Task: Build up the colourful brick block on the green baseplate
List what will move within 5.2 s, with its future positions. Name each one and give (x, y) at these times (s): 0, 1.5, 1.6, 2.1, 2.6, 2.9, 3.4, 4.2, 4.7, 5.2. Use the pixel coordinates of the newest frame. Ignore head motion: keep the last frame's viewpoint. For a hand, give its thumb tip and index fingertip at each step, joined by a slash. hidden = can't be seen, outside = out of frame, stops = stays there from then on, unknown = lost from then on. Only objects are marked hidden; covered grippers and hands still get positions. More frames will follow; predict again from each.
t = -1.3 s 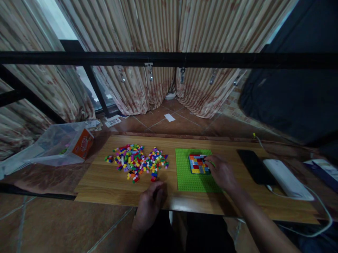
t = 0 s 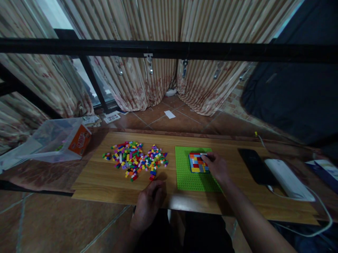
orange brick: hidden hidden hidden (145, 172) (148, 176) (178, 175) (198, 159) (198, 162) stops
left hand: (161, 189)/(164, 185) (104, 170)/(106, 164) (104, 170)/(106, 164) (106, 169)/(108, 163) stops
right hand: (202, 156)/(204, 156) (132, 181)/(128, 179) (128, 181)/(125, 180) (144, 173)/(141, 171) (148, 179)/(146, 173) (179, 176)/(175, 173) (199, 160)/(198, 155) (203, 154)/(203, 152) (201, 156)/(200, 152) (200, 155)/(199, 153)

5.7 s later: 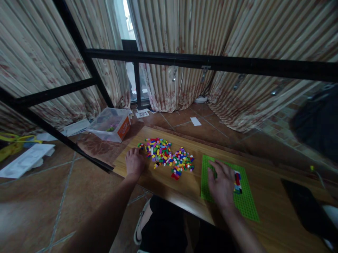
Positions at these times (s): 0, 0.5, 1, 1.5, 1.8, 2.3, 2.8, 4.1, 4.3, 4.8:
lime green brick: hidden hidden hidden hidden hidden (166, 145) (188, 172) (230, 179) (230, 179) (234, 180)
right hand: (210, 170)/(208, 163) (195, 161)/(190, 159) (184, 162)/(182, 162) (166, 145)/(164, 144) (164, 142)/(164, 140) (165, 144)/(164, 144) (189, 174)/(192, 173) (232, 178)/(232, 180) (232, 179)/(233, 180) (245, 178)/(242, 177)

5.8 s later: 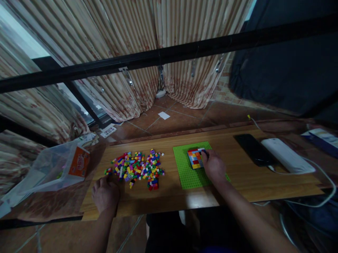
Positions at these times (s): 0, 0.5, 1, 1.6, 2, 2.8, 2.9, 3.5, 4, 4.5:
pink brick: hidden hidden hidden hidden (156, 190) (161, 185) (161, 183) hidden hidden hidden
right hand: (203, 153)/(205, 152) (206, 151)/(205, 152) (202, 148)/(203, 148) (200, 152)/(204, 149) (169, 184)/(168, 181) (161, 186)/(162, 184) (162, 185)/(161, 181) (160, 185)/(157, 182) (157, 184)/(155, 182) (155, 178)/(156, 179)

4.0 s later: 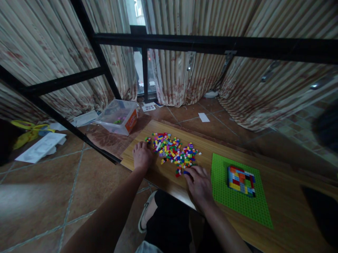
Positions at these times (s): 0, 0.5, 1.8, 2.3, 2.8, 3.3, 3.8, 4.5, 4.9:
dark blue brick: (187, 173) hidden (243, 173) hidden hidden hidden (236, 175) stops
right hand: (186, 174)/(184, 171) (187, 167)/(186, 169) (247, 177)/(241, 173) (242, 174)/(237, 173) (240, 175)/(236, 172) (240, 175)/(234, 173) (254, 182)/(248, 176) (213, 169)/(208, 166) (201, 153)/(197, 154)

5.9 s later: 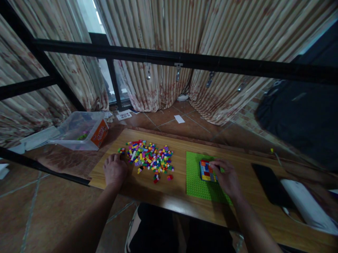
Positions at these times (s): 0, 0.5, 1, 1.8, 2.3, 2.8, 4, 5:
right hand: (212, 165)/(210, 165) (209, 164)/(208, 165) (208, 163)/(207, 164) (170, 169)/(168, 168) (169, 167)/(169, 167) (170, 167)/(168, 165) (184, 170)/(181, 170) (210, 167)/(209, 167)

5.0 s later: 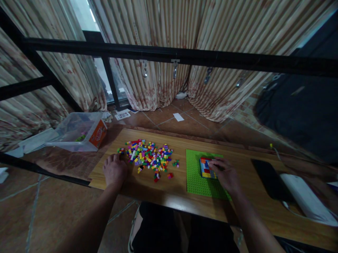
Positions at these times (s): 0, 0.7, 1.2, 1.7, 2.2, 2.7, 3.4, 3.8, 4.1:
right hand: (210, 164)/(209, 164) (212, 162)/(211, 161) (209, 162)/(210, 160) (209, 162)/(210, 160) (160, 180)/(156, 180) (164, 177)/(161, 181) (214, 166)/(211, 167) (214, 165)/(212, 167) (216, 166)/(216, 163)

